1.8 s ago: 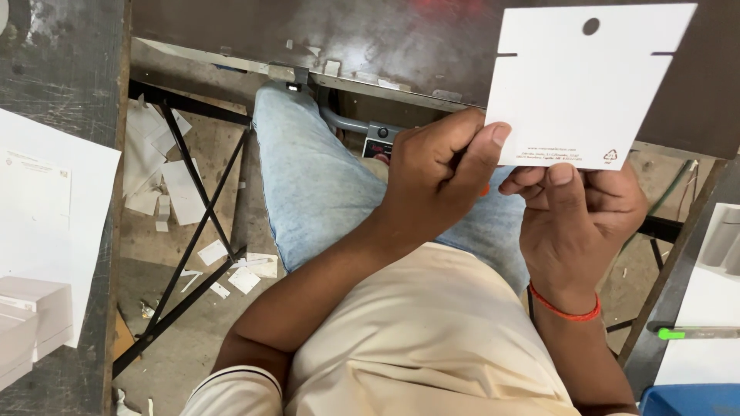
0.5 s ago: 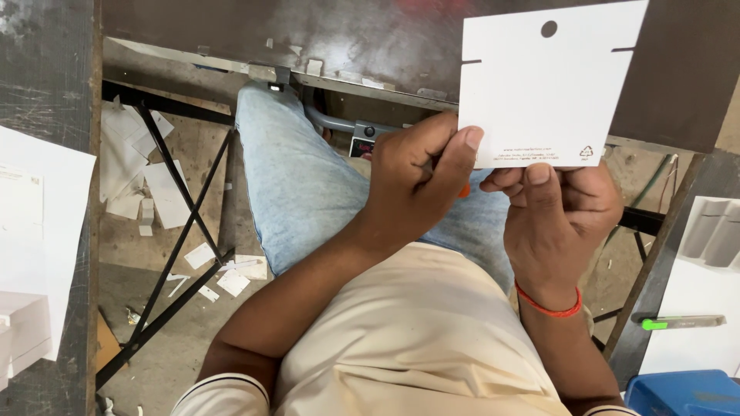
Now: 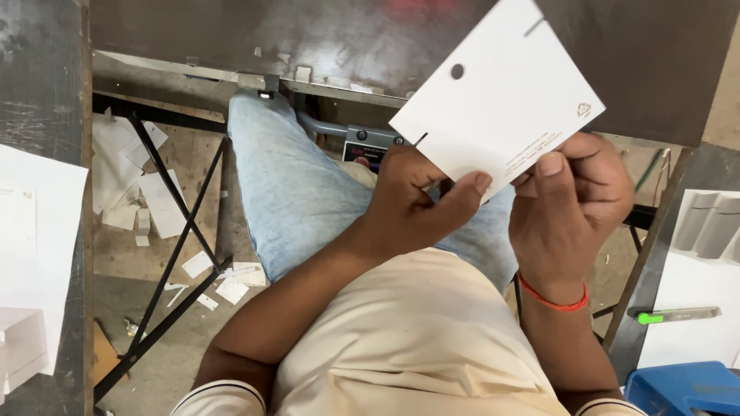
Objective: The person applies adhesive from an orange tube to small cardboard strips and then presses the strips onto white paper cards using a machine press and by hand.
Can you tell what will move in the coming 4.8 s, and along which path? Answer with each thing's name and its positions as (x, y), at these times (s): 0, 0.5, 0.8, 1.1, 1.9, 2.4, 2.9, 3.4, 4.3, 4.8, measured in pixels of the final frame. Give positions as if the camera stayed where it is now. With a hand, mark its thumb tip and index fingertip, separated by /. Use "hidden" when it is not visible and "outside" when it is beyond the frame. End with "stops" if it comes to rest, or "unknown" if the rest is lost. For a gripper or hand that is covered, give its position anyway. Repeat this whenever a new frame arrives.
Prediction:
white paper card with hole and side slits: (497, 102) (506, 102) (506, 108) (502, 103) (505, 103) (501, 96) (497, 96) (501, 96) (499, 92) (537, 83)
small orange tube: hidden hidden hidden (459, 227) hidden hidden hidden (457, 217) (456, 212) (439, 192)
left hand: (479, 174)/(482, 182) (486, 178)/(481, 197) (486, 181)/(473, 200) (485, 180)/(473, 205) (481, 176)/(476, 192) (482, 175)/(488, 182) (481, 175)/(488, 186) (475, 168)/(474, 199) (473, 165)/(473, 196) (456, 138)/(470, 157)
right hand: (552, 150)/(533, 156) (601, 144)/(585, 148) (602, 145)/(586, 150) (595, 137)/(599, 125) (560, 148)/(605, 121) (556, 144)/(602, 117) (553, 142)/(592, 108) (556, 145)/(597, 112) (556, 140)/(595, 108) (540, 148)/(592, 136)

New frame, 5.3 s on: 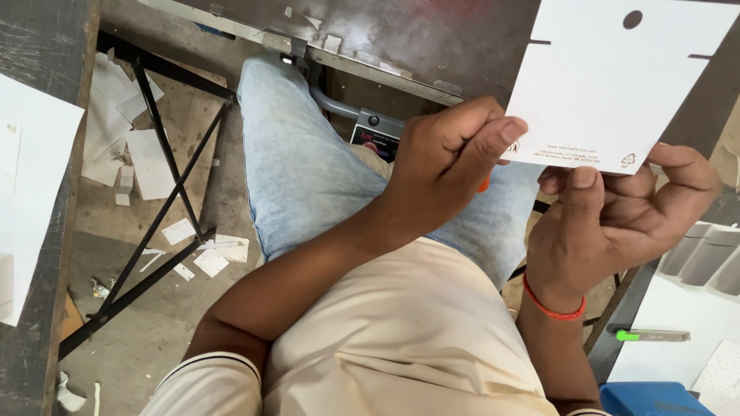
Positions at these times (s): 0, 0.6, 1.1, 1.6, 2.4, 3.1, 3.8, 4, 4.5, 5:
white paper card with hole and side slits: (609, 83) (605, 82) (585, 83) (594, 85) (592, 90) (570, 86) (603, 84) (604, 83) (584, 87) (583, 88)
left hand: (514, 122)/(496, 159) (514, 125)/(495, 162) (504, 116)/(519, 144) (513, 131)/(514, 159) (513, 133)/(512, 169) (515, 134)/(518, 170) (520, 148)/(506, 174) (517, 161)/(490, 174) (516, 157)/(496, 171) (511, 159)/(492, 175)
right hand: (587, 157)/(644, 161) (585, 156)/(641, 158) (588, 153)/(635, 152) (561, 161)/(646, 147) (559, 164)/(661, 143) (562, 153)/(641, 128) (562, 161)/(669, 139) (563, 159)/(683, 149) (562, 156)/(672, 141) (560, 155)/(659, 139)

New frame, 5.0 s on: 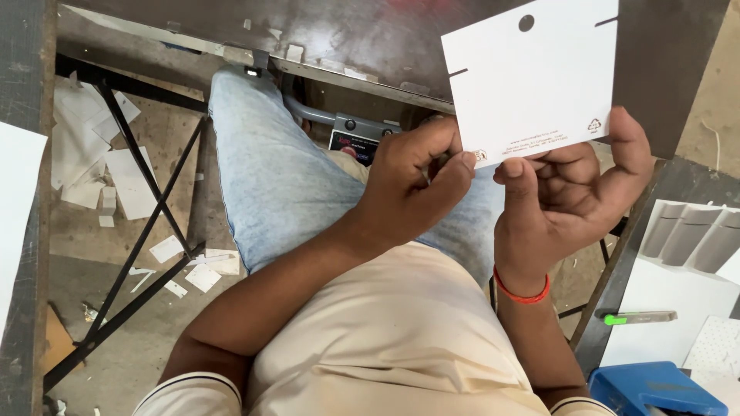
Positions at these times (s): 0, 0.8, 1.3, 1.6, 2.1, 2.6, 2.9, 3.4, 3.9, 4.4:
white paper card with hole and side slits: (533, 83) (536, 88) (519, 90) (517, 92) (517, 91) (522, 94) (518, 94) (514, 92) (524, 100) (520, 99)
left hand: (470, 158)/(454, 175) (472, 160)/(452, 180) (482, 167)/(488, 171) (482, 167)/(482, 196) (482, 168)/(476, 198) (483, 169)/(478, 193) (482, 168)/(478, 192) (480, 166)/(475, 194) (478, 168)/(469, 188) (478, 168)/(472, 186)
right hand: (520, 150)/(613, 126) (534, 155)/(607, 129) (525, 153)/(591, 135) (532, 155)/(591, 132) (533, 157)/(590, 134) (527, 157)/(602, 134) (526, 155)/(596, 135) (522, 153)/(591, 132) (558, 155)/(594, 142) (548, 155)/(592, 144)

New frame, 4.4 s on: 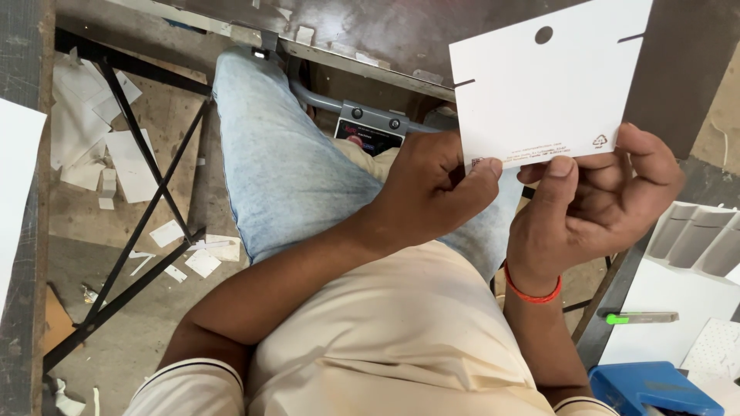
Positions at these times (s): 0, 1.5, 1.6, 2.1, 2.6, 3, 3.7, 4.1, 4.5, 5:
white paper card with hole and side slits: (546, 92) (540, 94) (539, 93) (532, 89) (528, 82) (522, 80) (534, 85) stops
right hand: (571, 152)/(618, 143) (568, 148)/(619, 127) (566, 147)/(617, 128) (560, 148)/(611, 127) (561, 146)/(611, 124) (564, 144)/(607, 120) (569, 143)/(624, 123) (569, 145)/(620, 125) (567, 143)/(616, 123) (567, 145)/(609, 127)

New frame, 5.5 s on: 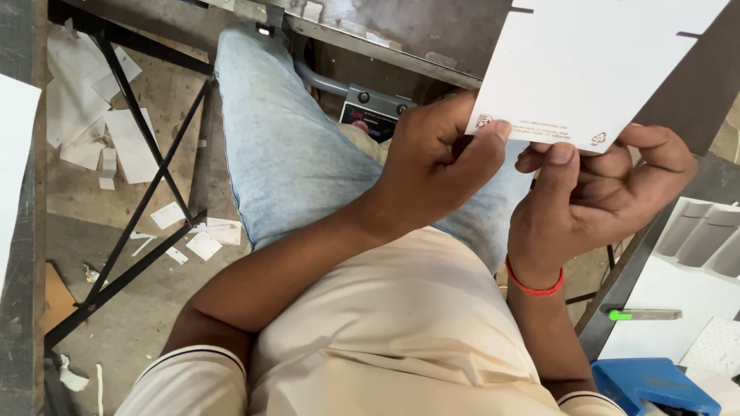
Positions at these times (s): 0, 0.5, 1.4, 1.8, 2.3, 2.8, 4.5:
white paper card with hole and side slits: (584, 60) (564, 61) (574, 64) (568, 62) (561, 63) outside hidden
small orange tube: (475, 192) (472, 180) hidden hidden hidden (370, 93) outside
left hand: (501, 126)/(511, 133) (498, 120)/(485, 156) (504, 135)/(508, 145) (499, 132)/(504, 140) (495, 128)/(501, 144) (344, 69)/(371, 81) outside
right hand: (567, 138)/(620, 137) (569, 136)/(615, 133) (574, 137)/(621, 134) (570, 136)/(619, 134) (581, 143)/(617, 135) (500, 127)/(524, 106) outside

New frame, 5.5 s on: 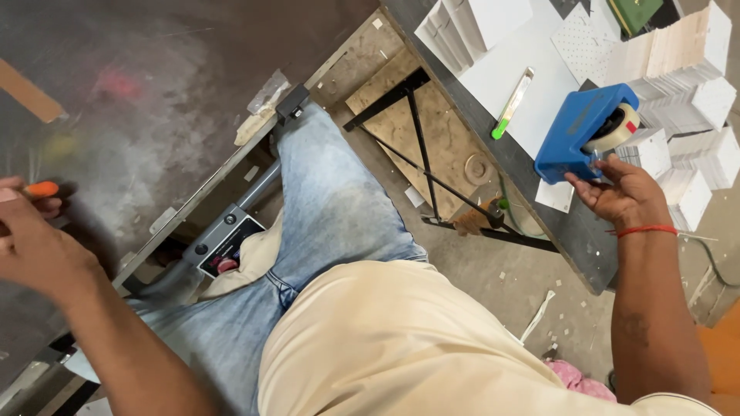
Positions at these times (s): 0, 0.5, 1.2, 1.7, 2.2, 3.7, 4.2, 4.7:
small orange tube: (37, 190) (37, 194) (31, 196) (36, 189) (29, 193) hidden (143, 265) hidden
piece of clear tape: hidden hidden hidden (575, 185) (566, 179) (146, 303) (179, 262) (167, 249)
left hand: (10, 209)/(36, 194) (9, 214)/(35, 199) (8, 213)/(30, 198) (14, 206)/(33, 189) (7, 209)/(22, 189) (135, 325)/(135, 301) (177, 262)/(181, 257) (141, 276)/(171, 258)
right hand: (610, 156)/(597, 164) (609, 164)/(600, 172) (588, 177)/(577, 183) (592, 173)/(582, 180) (587, 170)/(580, 174) (158, 261)/(158, 307) (192, 220)/(175, 260) (196, 228)/(188, 236)

